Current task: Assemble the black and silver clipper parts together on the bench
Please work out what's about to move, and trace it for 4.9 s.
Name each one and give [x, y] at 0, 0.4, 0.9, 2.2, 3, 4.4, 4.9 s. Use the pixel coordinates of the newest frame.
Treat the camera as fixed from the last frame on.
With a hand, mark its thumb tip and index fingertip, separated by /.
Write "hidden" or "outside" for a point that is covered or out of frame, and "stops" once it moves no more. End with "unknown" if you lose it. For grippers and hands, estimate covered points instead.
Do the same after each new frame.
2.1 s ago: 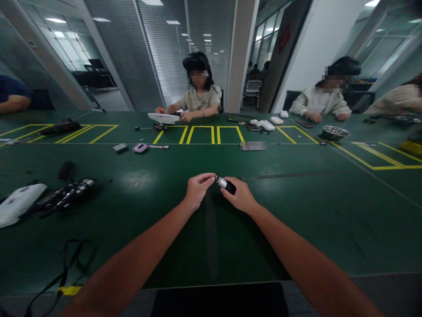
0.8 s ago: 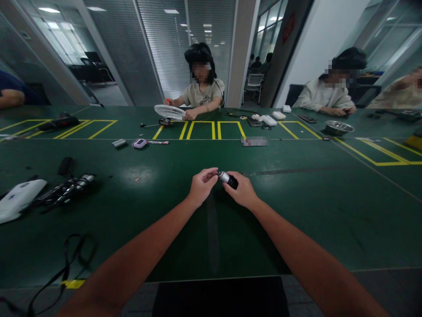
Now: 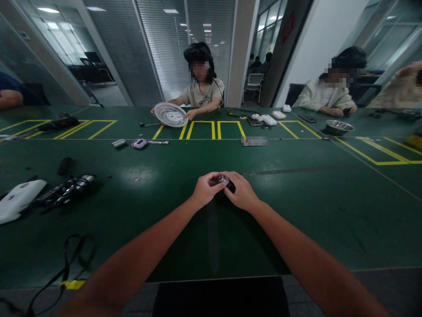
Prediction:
black and silver clipper with wrapped cord: [228, 183] [228, 185] [230, 180] [238, 182] [235, 185] [234, 186] [250, 175]
left hand: [226, 184]/[224, 176] [222, 179]/[222, 173] [216, 176]/[217, 173] [227, 189]/[229, 186] [230, 193]/[233, 192] [232, 194]/[228, 189] [222, 182]/[222, 179]
right hand: [226, 187]/[219, 174] [226, 188]/[219, 176] [227, 182]/[224, 173] [238, 168]/[239, 166] [235, 171]/[234, 167] [232, 174]/[230, 168] [251, 163]/[250, 160]

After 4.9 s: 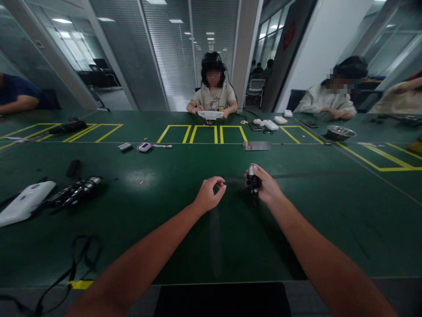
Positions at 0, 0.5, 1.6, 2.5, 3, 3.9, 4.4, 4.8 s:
black and silver clipper with wrapped cord: [253, 180] [343, 167] [349, 185] stops
left hand: [225, 186]/[226, 183] [223, 185]/[224, 180] [222, 186]/[222, 178] [221, 189]/[223, 187] [223, 188]/[225, 187] [222, 188]/[224, 187] [223, 189]/[225, 188] [203, 180]/[205, 174]
right hand: [253, 168]/[253, 165] [335, 162]/[340, 157] [327, 169]/[328, 175] [281, 164]/[278, 159] [249, 178]/[244, 179] [256, 178]/[251, 176] [255, 177]/[250, 176] [250, 177]/[245, 177]

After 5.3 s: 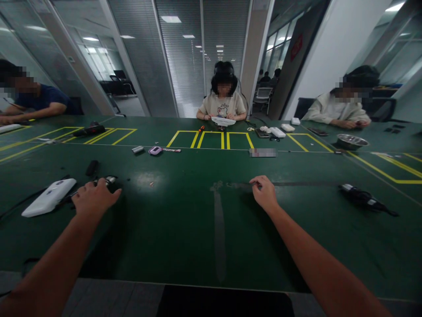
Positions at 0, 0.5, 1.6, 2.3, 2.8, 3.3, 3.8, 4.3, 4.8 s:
black and silver clipper with wrapped cord: [100, 185] [100, 187] [159, 166] [221, 184] [223, 186] [224, 188] [226, 187] [235, 186] [240, 188]
left hand: [122, 187]/[104, 182] [113, 189]/[97, 186] [167, 170]/[159, 160] [226, 190]/[223, 186] [229, 193]/[224, 184] [230, 194]/[227, 184] [230, 195]/[228, 182] [234, 198]/[232, 182] [232, 195]/[233, 191]
right hand: [256, 185]/[250, 184] [254, 185]/[249, 185] [245, 180]/[240, 176] [232, 189]/[226, 174] [233, 190]/[229, 179] [232, 184]/[235, 183] [228, 186]/[226, 179] [238, 180]/[236, 179] [242, 179]/[238, 180]

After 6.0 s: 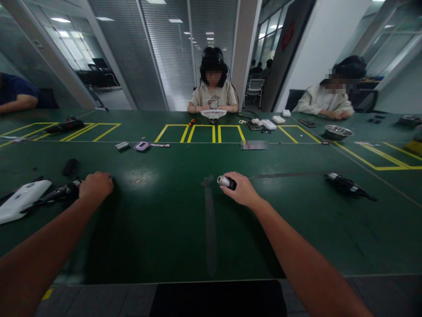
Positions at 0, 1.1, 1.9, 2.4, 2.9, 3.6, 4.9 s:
left hand: [115, 181]/[111, 183] [115, 182]/[117, 177] [209, 176]/[208, 172] [213, 180]/[211, 175] [215, 183]/[214, 177] stops

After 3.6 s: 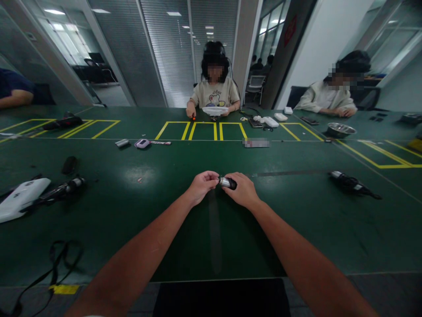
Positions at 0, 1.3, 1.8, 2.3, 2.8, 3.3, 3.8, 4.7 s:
black and silver clipper with wrapped cord: [229, 183] [228, 184] [240, 173] [237, 178] [253, 177] [325, 177] [332, 178] [330, 177]
left hand: [220, 182]/[218, 176] [219, 181]/[218, 176] [222, 183]/[222, 180] [220, 183]/[222, 184] stops
right hand: [225, 187]/[224, 179] [225, 188]/[224, 179] [233, 174]/[236, 168] [236, 171]/[241, 163] [252, 166]/[256, 160] [314, 178]/[314, 174] [321, 176]/[322, 177] [319, 174]/[325, 173]

